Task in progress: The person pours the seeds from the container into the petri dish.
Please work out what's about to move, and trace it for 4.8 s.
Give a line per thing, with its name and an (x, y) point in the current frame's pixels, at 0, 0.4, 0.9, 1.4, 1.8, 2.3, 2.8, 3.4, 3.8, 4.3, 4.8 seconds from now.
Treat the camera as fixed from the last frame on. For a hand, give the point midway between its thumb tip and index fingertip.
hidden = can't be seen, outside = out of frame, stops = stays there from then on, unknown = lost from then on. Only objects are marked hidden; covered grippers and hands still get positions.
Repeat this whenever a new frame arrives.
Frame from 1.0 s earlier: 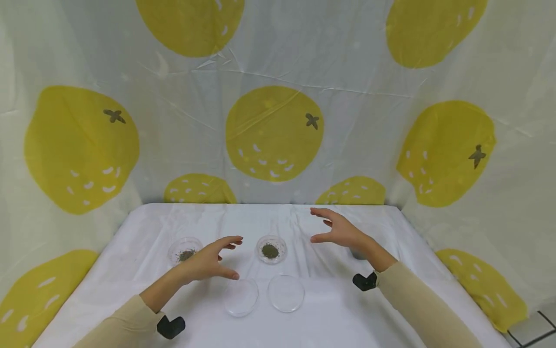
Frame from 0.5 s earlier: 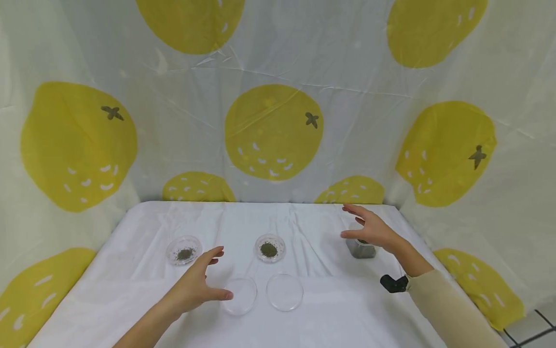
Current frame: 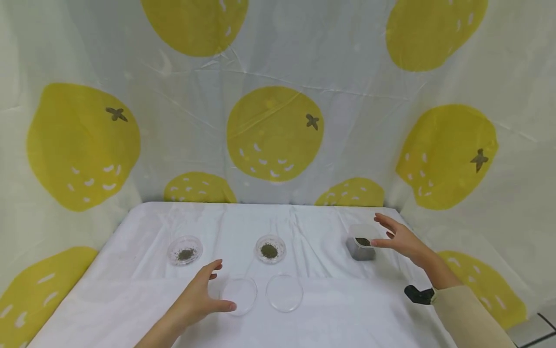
clear square plastic container of seeds: (362, 243) (362, 243) (363, 244) (363, 244) (365, 246) (365, 242) (358, 235) (340, 234) (324, 234) (308, 241) (287, 244)
left hand: (233, 284) (234, 293) stops
right hand: (379, 229) (383, 235) (377, 242) (375, 242) (375, 241) (375, 236) (367, 227) (347, 227) (332, 228) (316, 235) (296, 240)

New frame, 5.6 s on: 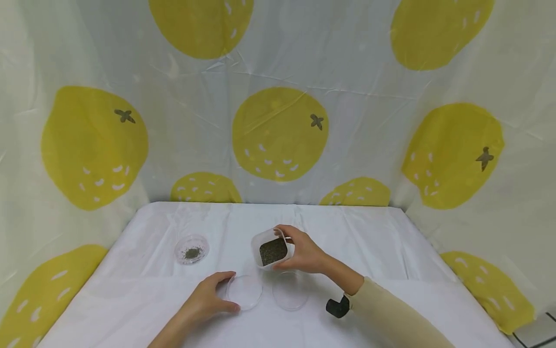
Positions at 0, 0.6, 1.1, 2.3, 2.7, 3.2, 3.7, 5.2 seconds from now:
clear square plastic container of seeds: (272, 249) (264, 255) (262, 259) (254, 266) (254, 267) (254, 269) (253, 271) (252, 275)
right hand: (279, 249) (271, 256) (268, 259) (261, 267) (261, 268) (260, 272) (259, 274) (257, 276)

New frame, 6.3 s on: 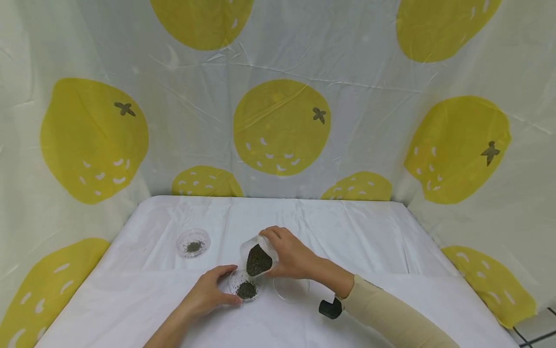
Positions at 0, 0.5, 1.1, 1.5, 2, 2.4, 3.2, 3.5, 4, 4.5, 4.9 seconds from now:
clear square plastic container of seeds: (259, 256) (263, 247) (273, 240) (295, 237) (329, 239) (345, 243) stops
right hand: (267, 256) (271, 248) (281, 238) (305, 235) (338, 237) (355, 241) (358, 242) (359, 239) (359, 227) (352, 221) (337, 229)

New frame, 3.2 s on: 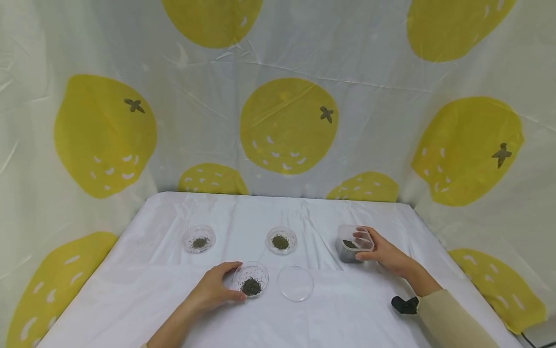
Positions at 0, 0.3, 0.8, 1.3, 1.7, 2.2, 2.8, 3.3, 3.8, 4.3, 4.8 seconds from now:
clear round petri dish lid: (295, 283) (295, 283) (295, 283) (295, 283) (295, 283) (295, 283) (295, 283) (295, 283) (294, 281) (287, 281) (279, 273)
right hand: (363, 242) (365, 240) (365, 227) (358, 221) (343, 229) (323, 250) (310, 272) (304, 283) (301, 282) (292, 278) (284, 267)

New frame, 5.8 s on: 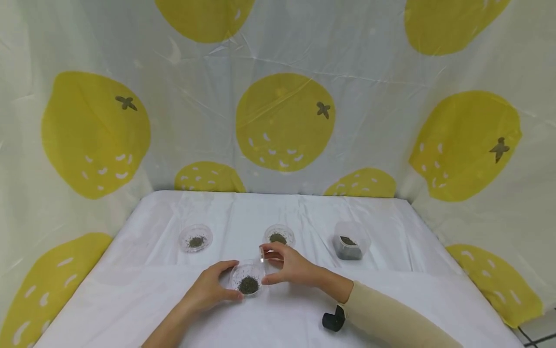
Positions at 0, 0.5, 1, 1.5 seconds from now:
clear round petri dish lid: (261, 266) (252, 269) (249, 273) (246, 277)
right hand: (266, 264) (257, 266) (252, 273) (249, 278)

